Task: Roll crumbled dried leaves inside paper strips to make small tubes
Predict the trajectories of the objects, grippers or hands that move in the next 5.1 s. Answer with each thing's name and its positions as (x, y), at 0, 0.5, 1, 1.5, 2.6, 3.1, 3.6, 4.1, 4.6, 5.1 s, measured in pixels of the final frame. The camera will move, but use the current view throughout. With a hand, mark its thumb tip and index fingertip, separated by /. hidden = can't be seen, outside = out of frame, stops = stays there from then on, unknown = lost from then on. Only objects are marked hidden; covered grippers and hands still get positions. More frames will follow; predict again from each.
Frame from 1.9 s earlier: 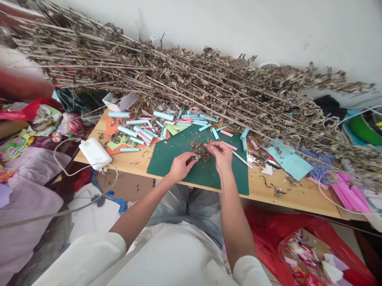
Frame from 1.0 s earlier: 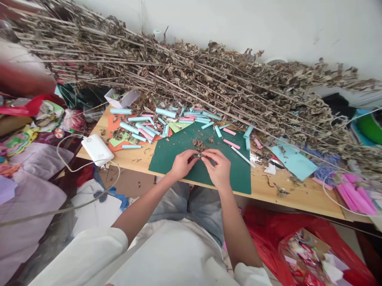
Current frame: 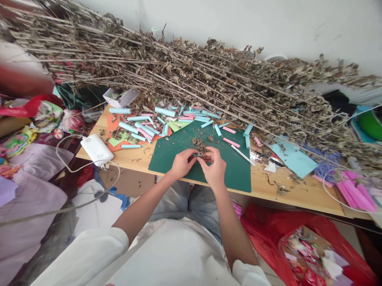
right hand: (199, 157)/(205, 149) (200, 156)/(200, 153) (203, 154)/(200, 154) (202, 157)/(199, 156) (213, 145)/(212, 144) (212, 147)/(211, 150) (212, 146)/(212, 148) (204, 154)/(202, 155) (202, 157)/(199, 154) (202, 154)/(204, 149)

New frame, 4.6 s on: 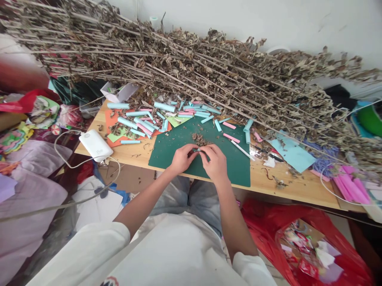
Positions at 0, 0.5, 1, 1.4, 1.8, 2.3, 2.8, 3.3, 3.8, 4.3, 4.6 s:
right hand: (202, 152)/(199, 150) (202, 149)/(204, 144) (200, 151)/(198, 151) (202, 153)/(200, 152) (200, 152)/(197, 150) (212, 146)/(212, 141) (213, 144)/(211, 144) (201, 149)/(200, 148) (209, 149)/(209, 148) (202, 153)/(198, 150) (201, 151)/(200, 148)

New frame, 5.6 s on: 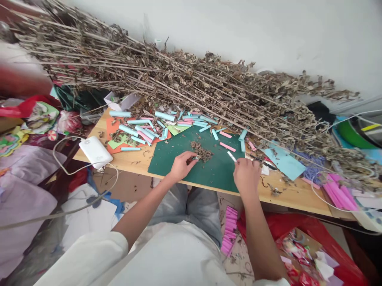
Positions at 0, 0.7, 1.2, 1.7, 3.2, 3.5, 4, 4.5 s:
thin white rod: (236, 162) (219, 166) (211, 160) (204, 155) (205, 156) (202, 152) stops
right hand: (236, 163)/(236, 161) (218, 161)/(211, 160) (207, 156)/(203, 158) (198, 153)/(197, 157) (204, 149)/(198, 151) (208, 141)/(200, 156) (205, 141)/(200, 157) (210, 141)/(201, 157)

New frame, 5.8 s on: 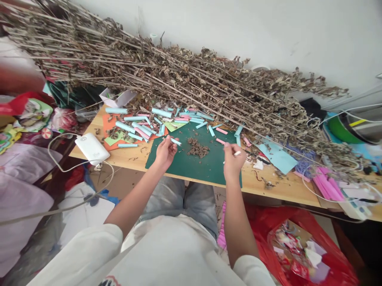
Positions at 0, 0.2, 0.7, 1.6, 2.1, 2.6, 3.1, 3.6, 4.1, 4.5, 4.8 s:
light blue paper tube: (175, 142) (178, 144) (186, 149) (179, 144) (177, 142) (174, 141) (181, 142) (183, 143) (183, 142) (184, 144) (183, 145)
thin white rod: (233, 156) (206, 156) (200, 163) (228, 154) (225, 156) (219, 152) stops
left hand: (170, 135)/(172, 139) (175, 136)/(176, 140) (183, 141)/(185, 145) (181, 141)/(181, 140) (179, 142)/(180, 140) (175, 141)/(177, 139) (183, 144)/(184, 142) (185, 144)/(186, 143) (185, 144)/(186, 143) (187, 146)/(187, 144) (185, 146)/(186, 148)
right hand: (225, 143)/(222, 152) (194, 152)/(193, 146) (190, 155)/(188, 149) (222, 146)/(224, 140) (208, 145)/(206, 140) (182, 151)/(181, 152) (210, 142)/(206, 141) (212, 142)/(206, 140) (198, 133)/(194, 132) (191, 138)/(187, 136) (187, 143)/(185, 144)

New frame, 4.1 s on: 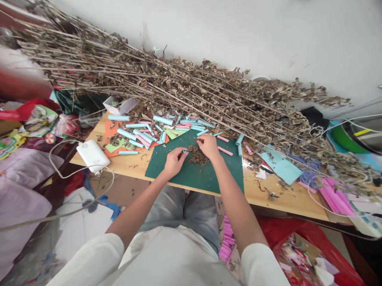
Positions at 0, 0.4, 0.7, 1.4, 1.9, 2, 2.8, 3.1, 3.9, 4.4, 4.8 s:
right hand: (199, 141)/(195, 139) (192, 147)/(188, 145) (188, 152)/(186, 152) (189, 153)/(186, 153) (189, 153)/(185, 152) (190, 153)/(186, 153) (190, 153)/(187, 151) (188, 154)/(186, 149) (191, 153)/(186, 153) (189, 152)/(187, 152) (203, 150)/(200, 149)

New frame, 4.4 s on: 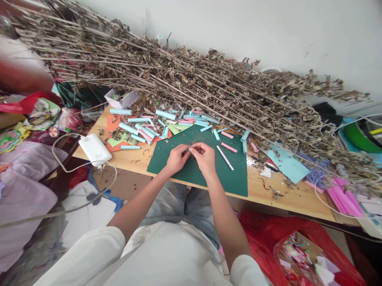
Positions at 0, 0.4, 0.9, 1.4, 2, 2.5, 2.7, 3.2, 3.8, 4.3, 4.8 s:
right hand: (192, 147)/(190, 147) (207, 146)/(204, 144) (197, 143)/(193, 143) (194, 148)/(191, 149) (193, 148)/(190, 148) (192, 149)/(190, 148) (194, 151)/(191, 147) (191, 146)/(188, 147) (193, 152)/(189, 149) (194, 152)/(193, 146) (223, 154)/(221, 153)

